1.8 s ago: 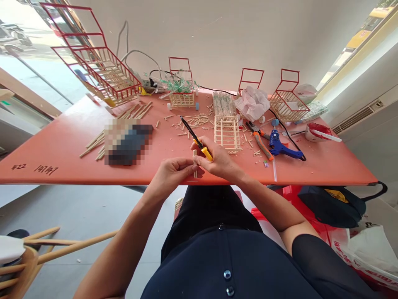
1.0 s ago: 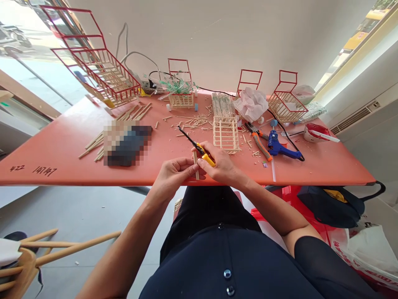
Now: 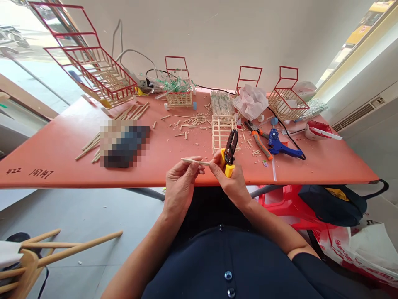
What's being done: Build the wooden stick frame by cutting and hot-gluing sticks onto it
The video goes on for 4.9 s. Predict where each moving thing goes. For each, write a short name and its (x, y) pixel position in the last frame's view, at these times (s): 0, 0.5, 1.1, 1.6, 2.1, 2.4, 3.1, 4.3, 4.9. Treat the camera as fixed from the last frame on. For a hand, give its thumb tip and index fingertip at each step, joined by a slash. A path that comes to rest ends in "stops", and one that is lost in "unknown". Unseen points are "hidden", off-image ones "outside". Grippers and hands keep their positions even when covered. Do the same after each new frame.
yellow-handled wire cutters: (229, 154) (282, 147) (343, 156) (352, 154) (347, 153) (344, 154) (335, 159) (335, 153) (335, 153)
pair of cut wooden sticks: (195, 162) (183, 146) (202, 146) (196, 144) (190, 145) (194, 145) (216, 137) (224, 136) (223, 139)
left hand: (201, 161)/(200, 160) (191, 143)/(186, 144) (210, 145)/(202, 145) (205, 143)/(198, 144) (193, 146)/(191, 146) (198, 145)/(195, 144) (226, 139)/(214, 134) (218, 138)/(215, 136) (220, 149)/(223, 145)
right hand: (204, 164)/(214, 160) (264, 151)/(263, 143) (324, 164)/(348, 156) (331, 161)/(356, 155) (329, 158)/(353, 152) (326, 158)/(352, 152) (341, 159)/(351, 150) (221, 123)/(229, 125) (223, 125)/(226, 128)

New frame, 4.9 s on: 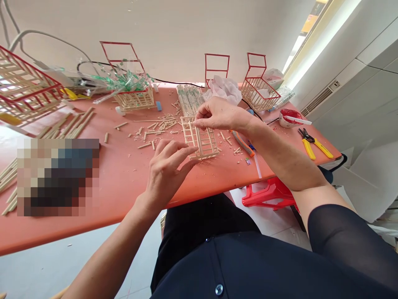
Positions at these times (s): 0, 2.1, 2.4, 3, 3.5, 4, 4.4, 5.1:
pair of cut wooden sticks: (199, 141) (197, 189) (189, 197) stops
short wooden stick piece: (153, 145) (153, 145) hidden hidden hidden hidden (152, 151) (169, 163)
left hand: (197, 156)/(199, 150) (157, 162)/(164, 150) (151, 141)/(143, 146) (148, 150)/(144, 146) (146, 152)/(142, 154) (154, 149)/(148, 141) (157, 151)/(148, 150) (158, 154)/(154, 149)
right hand: (195, 125)/(200, 129) (192, 179)/(201, 178) (185, 190)/(191, 188) stops

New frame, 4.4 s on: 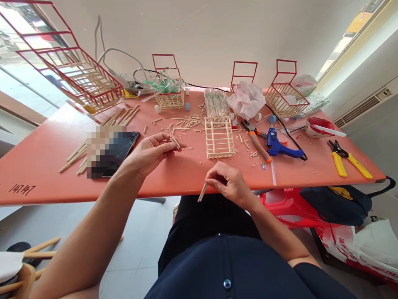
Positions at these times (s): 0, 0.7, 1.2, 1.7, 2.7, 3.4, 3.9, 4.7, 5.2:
pair of cut wooden sticks: (204, 189) (204, 188) (204, 189) (204, 190) (194, 166) (183, 160) stops
short wooden stick piece: (175, 142) hidden hidden hidden (172, 149) (171, 151) (185, 159) (206, 164) (208, 168)
short wooden stick piece: (177, 145) (189, 158) (191, 156) hidden hidden hidden hidden hidden hidden
left hand: (182, 145)/(174, 144) (181, 148)/(179, 143) (190, 157)/(185, 161) (185, 153)/(183, 153) (176, 153)/(171, 151) (177, 153)/(168, 146) (190, 161)/(184, 159) (203, 171)/(205, 160) (204, 169)/(207, 158)
right hand: (202, 183)/(207, 183) (202, 182)/(207, 183) (204, 180)/(207, 183) (204, 181)/(207, 184) (190, 159)/(195, 162) (174, 151)/(174, 153) (183, 163)/(185, 165) (206, 166)/(206, 168) (207, 168)/(207, 168)

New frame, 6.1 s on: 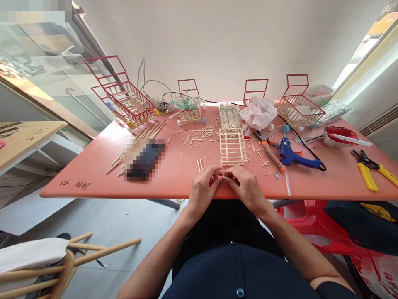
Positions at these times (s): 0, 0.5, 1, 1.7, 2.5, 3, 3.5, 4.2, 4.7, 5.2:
short wooden stick piece: (169, 140) (169, 140) (169, 140) (169, 140) (169, 140) (169, 140) (182, 146) (210, 157) (225, 176) hidden
left hand: (219, 176)/(223, 171) (220, 178)/(229, 178) (219, 180)/(230, 178) (219, 181)/(231, 178) (209, 179)/(221, 176) (165, 139)/(169, 133) unknown

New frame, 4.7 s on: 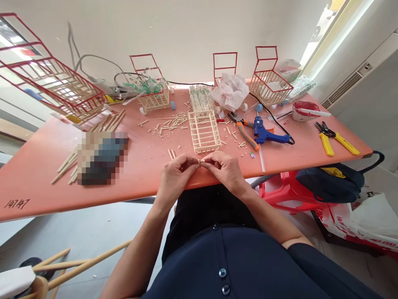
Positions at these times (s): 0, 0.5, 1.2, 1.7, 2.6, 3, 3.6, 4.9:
short wooden stick piece: (203, 161) (203, 161) (205, 163) (207, 164) (206, 175) hidden hidden (200, 173)
short wooden stick piece: (199, 162) hidden hidden hidden (166, 145) stops
left hand: (199, 164)/(199, 164) (199, 162)/(203, 162) (202, 163)/(206, 163) (161, 138)/(162, 134) (207, 175)/(207, 167) (208, 175)/(210, 169) (209, 172)/(209, 166) (201, 167)/(195, 170)
right hand: (197, 161)/(199, 164) (197, 161)/(199, 164) (198, 163)/(202, 167) (203, 162)/(206, 165) (195, 179)/(206, 178) (197, 178)/(205, 178) (198, 176)/(209, 175) (203, 170)/(201, 172)

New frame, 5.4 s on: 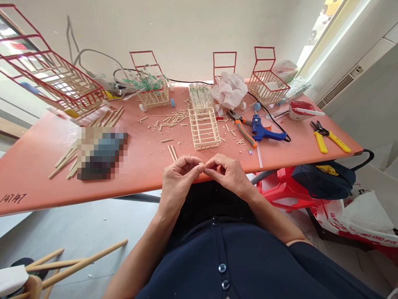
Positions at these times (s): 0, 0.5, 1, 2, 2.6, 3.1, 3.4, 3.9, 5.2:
short wooden stick piece: (201, 165) (202, 165) (203, 171) (201, 170) (204, 167) (198, 161) (196, 159) hidden hidden
short wooden stick piece: (167, 140) (167, 140) (167, 140) (167, 140) (166, 139) (162, 146) (160, 151) (191, 165) hidden
left hand: (207, 165)/(201, 163) (208, 165)/(201, 166) (209, 165)/(202, 168) (206, 172)/(204, 173) (167, 139)/(166, 140) (157, 139)/(155, 140) (164, 151)/(161, 145) (196, 162)/(187, 158) (205, 167)/(197, 161)
right hand: (197, 170)/(204, 173) (198, 169)/(202, 172) (202, 175)/(205, 172) (202, 176)/(206, 177) (206, 172)/(207, 174) (202, 166)/(206, 169) (188, 165)/(191, 157) (188, 171)/(180, 155) (196, 163)/(204, 166)

